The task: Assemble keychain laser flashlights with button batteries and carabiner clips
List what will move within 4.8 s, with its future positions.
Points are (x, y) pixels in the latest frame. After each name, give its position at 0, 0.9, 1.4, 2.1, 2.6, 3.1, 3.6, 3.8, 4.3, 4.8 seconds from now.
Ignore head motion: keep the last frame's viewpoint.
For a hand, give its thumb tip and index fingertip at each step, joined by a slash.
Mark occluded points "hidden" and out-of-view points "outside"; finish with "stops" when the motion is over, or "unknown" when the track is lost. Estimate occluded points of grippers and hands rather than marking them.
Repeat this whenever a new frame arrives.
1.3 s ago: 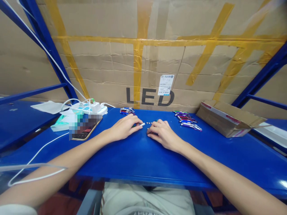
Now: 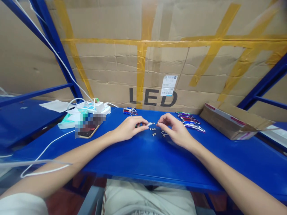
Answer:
button battery: (157, 124) (154, 128) (153, 128) (153, 128) hidden hidden hidden hidden hidden hidden
button battery: (155, 134) (155, 134) (155, 134) (155, 134) (155, 134) (155, 134) (156, 132) (159, 127) (155, 128) (154, 128)
right hand: (158, 124)/(159, 125) (155, 129)/(156, 128) (155, 129)/(156, 130) (156, 130)/(155, 133) (158, 126)/(156, 127) (156, 133)/(153, 134) (157, 131)/(158, 135) (159, 127)/(160, 128) (156, 127)/(155, 127) (154, 128)/(154, 126)

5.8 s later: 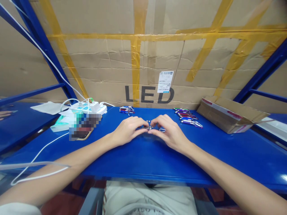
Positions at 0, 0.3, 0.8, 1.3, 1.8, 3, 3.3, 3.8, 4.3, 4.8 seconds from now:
silver flashlight body: (148, 128) (147, 125) (144, 122) (144, 123) (146, 122) (147, 126) (148, 127) (149, 126) (146, 121) (145, 121)
button battery: (151, 132) (151, 132) (150, 132) (150, 132) (151, 132) (150, 126) (150, 126) (150, 126) hidden hidden
left hand: (148, 130)/(148, 127) (146, 127)/(147, 124) (145, 124)/(146, 122) (145, 126)/(145, 121) (145, 125)/(148, 120) (149, 131)/(147, 128) (150, 131)/(149, 128) (152, 129)/(149, 128) (147, 124)/(147, 122) (146, 124)/(147, 122)
right hand: (150, 129)/(152, 128) (152, 128)/(151, 129) (151, 132)/(150, 131) (151, 133)/(150, 134) (153, 132)/(155, 135) (151, 127)/(149, 125) (150, 127)/(149, 126) (149, 127)/(149, 125) (160, 117)/(159, 117) (158, 133)/(160, 135)

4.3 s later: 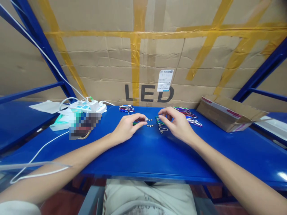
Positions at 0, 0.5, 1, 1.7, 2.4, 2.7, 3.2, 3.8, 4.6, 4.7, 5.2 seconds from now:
silver flashlight body: (146, 119) (145, 120) (145, 120) (147, 124) (148, 126) stops
silver carabiner clip with end cap: (163, 130) (162, 130) (162, 131) (156, 124) (154, 126) stops
left hand: (147, 123)/(147, 121) (145, 123)/(147, 121) (144, 121)/(147, 120) (147, 126)/(149, 124) (148, 128)/(149, 126) (148, 128)/(148, 126) (146, 127)/(149, 125) (147, 127)/(149, 125) (146, 127)/(149, 125) (146, 126)/(150, 123) (148, 126)/(151, 128)
right hand: (160, 116)/(158, 116) (157, 132)/(160, 134) (159, 133)/(162, 136) (155, 123)/(155, 124) (153, 126)/(154, 128) (151, 126)/(153, 129) (150, 126)/(153, 129) (154, 127)/(152, 129) (150, 125)/(153, 127) (151, 124)/(153, 125) (154, 126)/(152, 128)

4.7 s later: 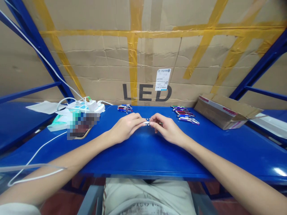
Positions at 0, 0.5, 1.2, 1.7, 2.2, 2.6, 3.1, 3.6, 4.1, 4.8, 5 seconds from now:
silver carabiner clip with end cap: (150, 123) (151, 125) (151, 126) (151, 127) (159, 127) (159, 127) (162, 130) (154, 120) (153, 124) (152, 122) (152, 121)
right hand: (149, 123)/(151, 124) (152, 125)/(151, 127) (151, 127)/(151, 130) (149, 126)/(151, 128) (155, 117)/(156, 121) (159, 127)/(161, 127) (161, 131)/(165, 130) (154, 122)/(155, 125) (150, 127)/(152, 132) (150, 125)/(149, 126) (150, 125)/(148, 126)

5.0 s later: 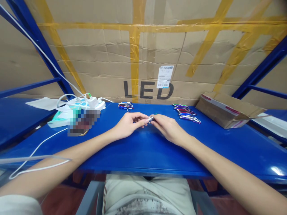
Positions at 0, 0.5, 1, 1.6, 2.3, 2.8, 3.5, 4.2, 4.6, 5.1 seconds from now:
silver flashlight body: (149, 120) (150, 122) (148, 122) (148, 122) (147, 120) (145, 117) (143, 119) (141, 129) (146, 145) (145, 145)
silver carabiner clip with end cap: (152, 119) (153, 121) (153, 120) (153, 121) (152, 120) (152, 117) (152, 120) (152, 131) (157, 147) (159, 148)
left hand: (150, 121)/(151, 120) (150, 123)/(151, 121) (148, 124)/(151, 120) (148, 124)/(152, 121) (148, 122)/(150, 119) (145, 118)/(148, 116) (146, 119)/(145, 118) (141, 131)/(142, 130) (147, 148)/(145, 145) (147, 131)/(143, 132)
right hand: (151, 123)/(149, 123) (153, 123)/(154, 128) (154, 121)/(153, 126) (154, 122)/(152, 127) (153, 124)/(150, 127) (155, 122)/(149, 119) (151, 123)/(149, 121) (150, 131)/(151, 132) (158, 149)/(163, 147) (157, 122)/(160, 125)

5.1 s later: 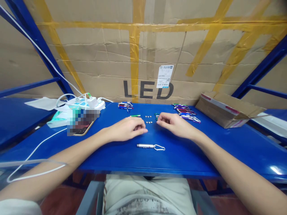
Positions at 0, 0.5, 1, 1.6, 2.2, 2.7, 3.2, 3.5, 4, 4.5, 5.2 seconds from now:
green flashlight body: (136, 121) (136, 121) (138, 122) (142, 118) (142, 120) (140, 119) (140, 118) (144, 118) (145, 119) (146, 120) (147, 119)
left hand: (147, 131)/(143, 132) (138, 124)/(136, 121) (138, 123)/(136, 121) (141, 120)/(142, 118) (141, 122)/(143, 120) (140, 121)/(142, 119) (141, 121)/(140, 119) (142, 121)/(141, 118) (144, 122)/(144, 119) stops
right hand: (157, 122)/(160, 125) (159, 122)/(158, 122) (159, 123)/(159, 124) (156, 125)/(158, 125) (157, 126)/(159, 126) (147, 123)/(146, 122) (150, 119)/(151, 120) (150, 119)/(152, 119) (148, 120)/(149, 119) (148, 122)/(149, 119) (148, 123)/(146, 121)

